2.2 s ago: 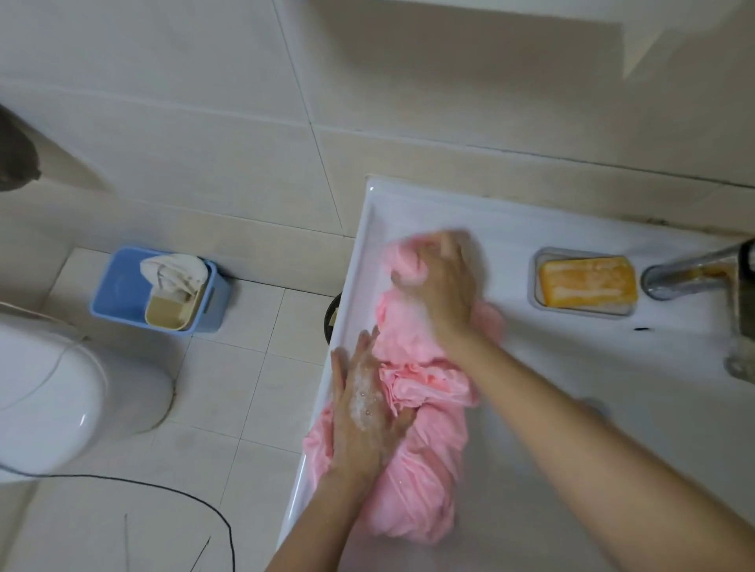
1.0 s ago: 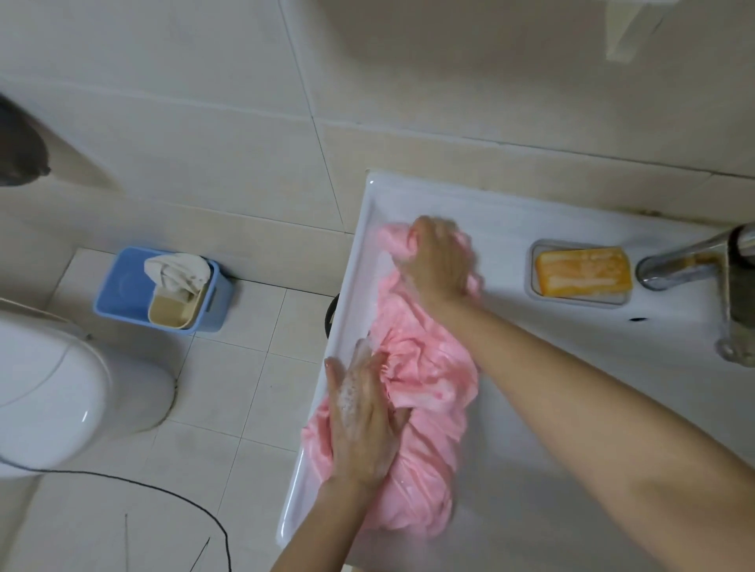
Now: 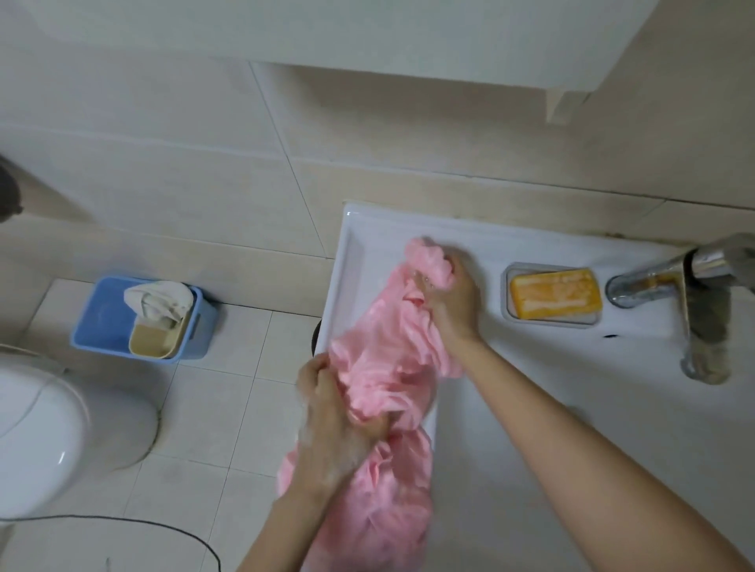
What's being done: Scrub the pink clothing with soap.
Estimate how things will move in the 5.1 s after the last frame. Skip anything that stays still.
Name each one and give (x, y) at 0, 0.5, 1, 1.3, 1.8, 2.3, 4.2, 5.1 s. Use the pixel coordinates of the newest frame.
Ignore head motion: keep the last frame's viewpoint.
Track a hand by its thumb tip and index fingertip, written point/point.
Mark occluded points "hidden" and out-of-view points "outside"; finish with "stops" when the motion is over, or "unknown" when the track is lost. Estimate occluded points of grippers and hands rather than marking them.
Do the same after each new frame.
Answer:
pink garment with yellow lettering: (383, 401) (391, 434) (394, 425) (393, 460) (396, 422) (397, 415) (394, 388) (438, 375)
left hand: (398, 410)/(346, 359) (384, 406)/(365, 365) (372, 423)/(339, 378) (373, 418)/(369, 383) (374, 418)/(347, 369) (366, 418)/(331, 385) (393, 386)/(349, 342) (400, 441)/(374, 378)
right hand: (419, 276)/(435, 261) (369, 310)/(380, 295) (366, 284)/(379, 271) (346, 350)/(356, 328) (373, 294)/(373, 285) (388, 269)/(401, 260) (398, 303)/(410, 278) (369, 383)/(369, 377)

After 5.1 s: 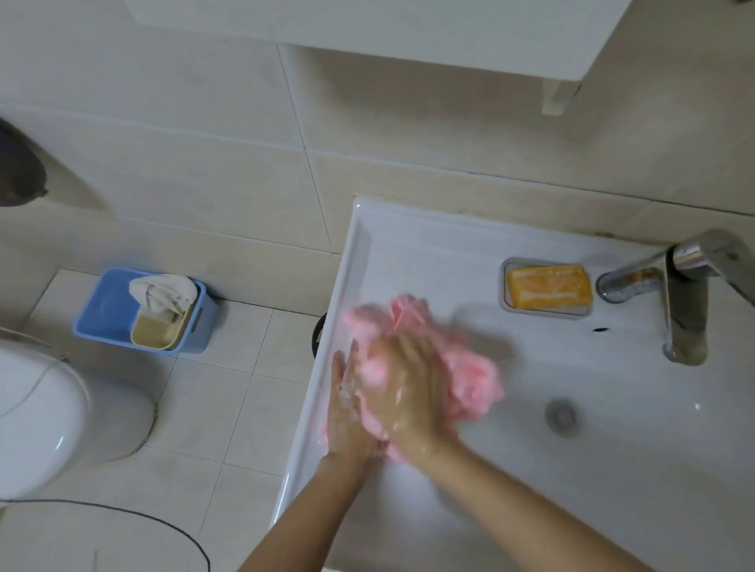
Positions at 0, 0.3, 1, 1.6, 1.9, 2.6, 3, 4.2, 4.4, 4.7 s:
pink garment with yellow lettering: (439, 360) (403, 363) (492, 421) (586, 392) (700, 432) outside outside hidden hidden (641, 509)
left hand: (399, 426)/(376, 365) (398, 375)/(369, 345) (431, 280)/(473, 316) (455, 280)/(465, 305) (482, 86)/(536, 95) (710, 186)/(669, 157) (531, 36)/(588, 97) outside (638, 179)/(624, 200) outside
right hand: (375, 359)/(375, 354) (374, 292)/(381, 290) (557, 422)/(498, 393) (735, 318)/(725, 352) outside unknown

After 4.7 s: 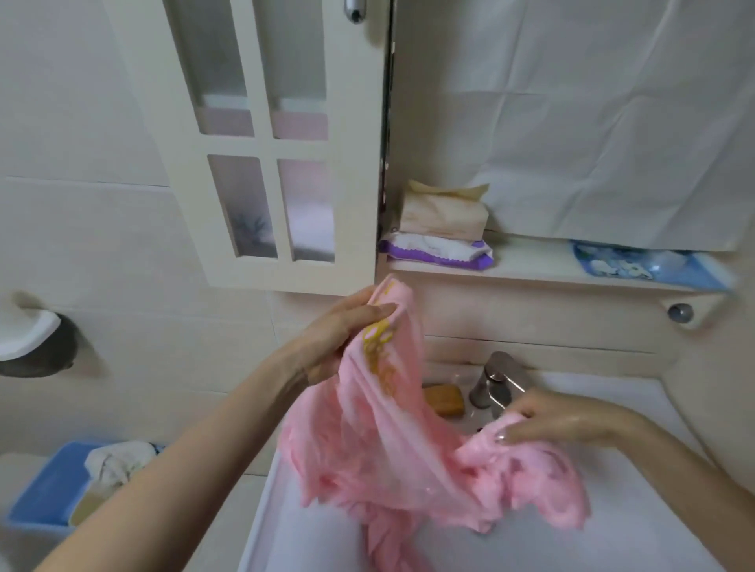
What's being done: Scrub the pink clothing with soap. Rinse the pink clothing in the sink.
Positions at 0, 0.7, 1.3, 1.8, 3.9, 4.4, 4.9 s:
pink garment with yellow lettering: (395, 448) (436, 422) (415, 469) (426, 489) hidden hidden (444, 494)
left hand: (394, 311)/(404, 303) (379, 311)/(372, 306) (448, 390)/(454, 401) (467, 376)/(457, 412) unknown
right hand: (497, 446)/(516, 452) (489, 371)/(483, 369) (435, 341)/(446, 344) (474, 419)/(479, 389) unknown

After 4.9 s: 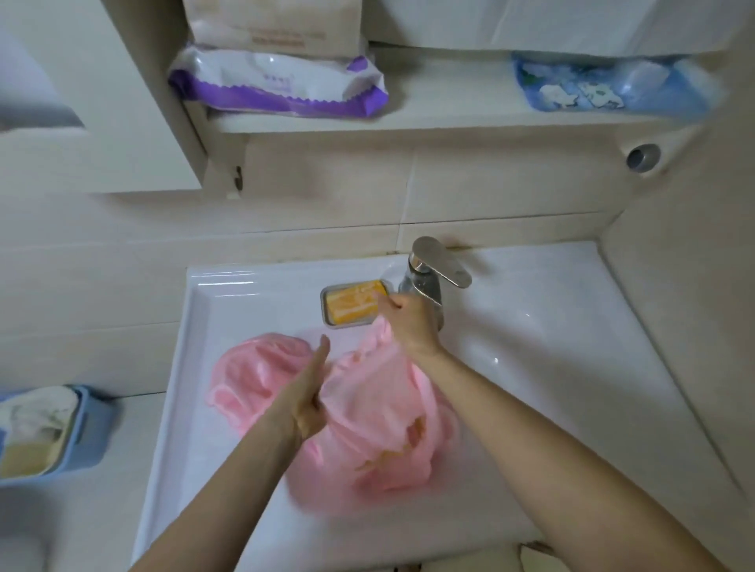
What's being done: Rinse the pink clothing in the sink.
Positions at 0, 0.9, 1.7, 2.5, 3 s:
pink garment with yellow lettering: (360, 413) (334, 391) (332, 392) (317, 394) (337, 400)
left hand: (336, 337)/(371, 360) (310, 337)/(328, 329) (283, 334)/(326, 329) unknown
right hand: (377, 294)/(393, 327) (352, 318)/(355, 287) (362, 319)/(356, 295) (376, 360)/(377, 370) (399, 318)/(407, 339)

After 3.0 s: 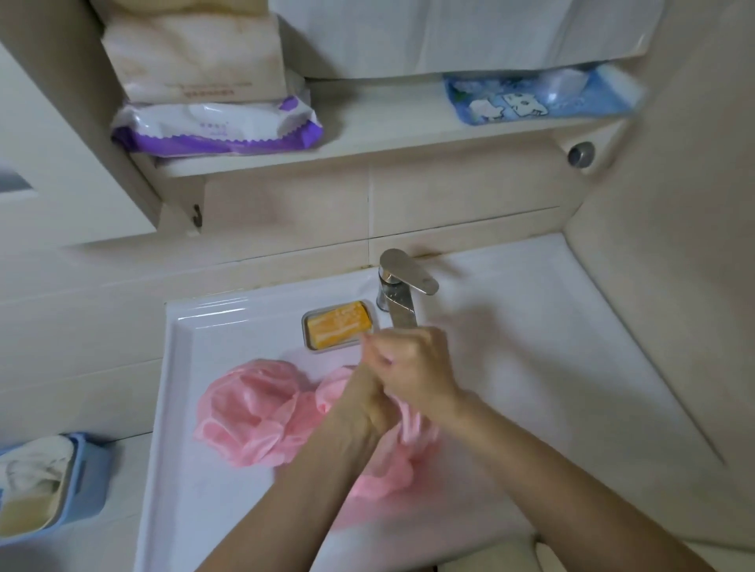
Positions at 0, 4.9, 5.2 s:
pink garment with yellow lettering: (313, 419) hidden (396, 432)

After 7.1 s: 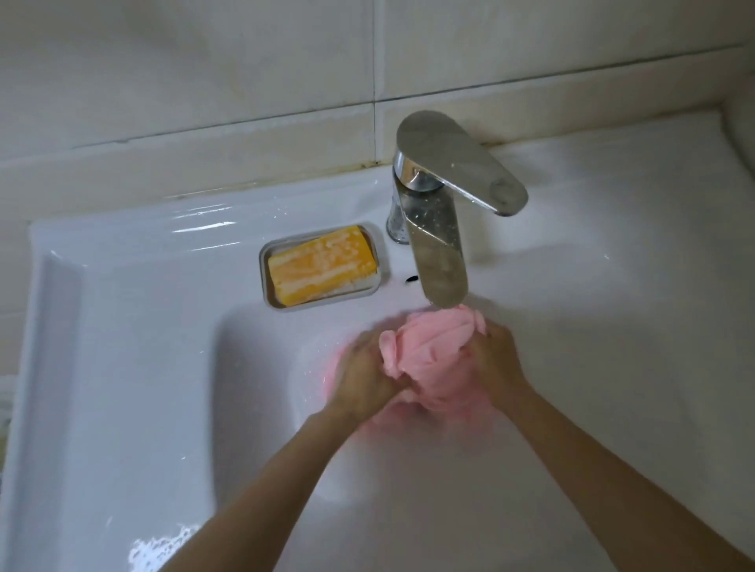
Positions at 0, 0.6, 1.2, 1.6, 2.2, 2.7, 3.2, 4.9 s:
pink garment with yellow lettering: (425, 366) (424, 403) (412, 395) (412, 398) (451, 412) (426, 407) (428, 362) hidden
left hand: (419, 368)/(405, 332) (425, 448)/(405, 375) (403, 388)/(384, 356) (397, 347)/(395, 359) (473, 453)/(415, 359) (417, 376)/(416, 365) (407, 357)/(383, 320) unknown
right hand: (455, 316)/(441, 319) (426, 433)/(424, 343) (417, 369)/(420, 349) (418, 350)/(410, 352) (440, 365)/(485, 299) (426, 348)/(445, 363) (455, 340)/(468, 296) unknown

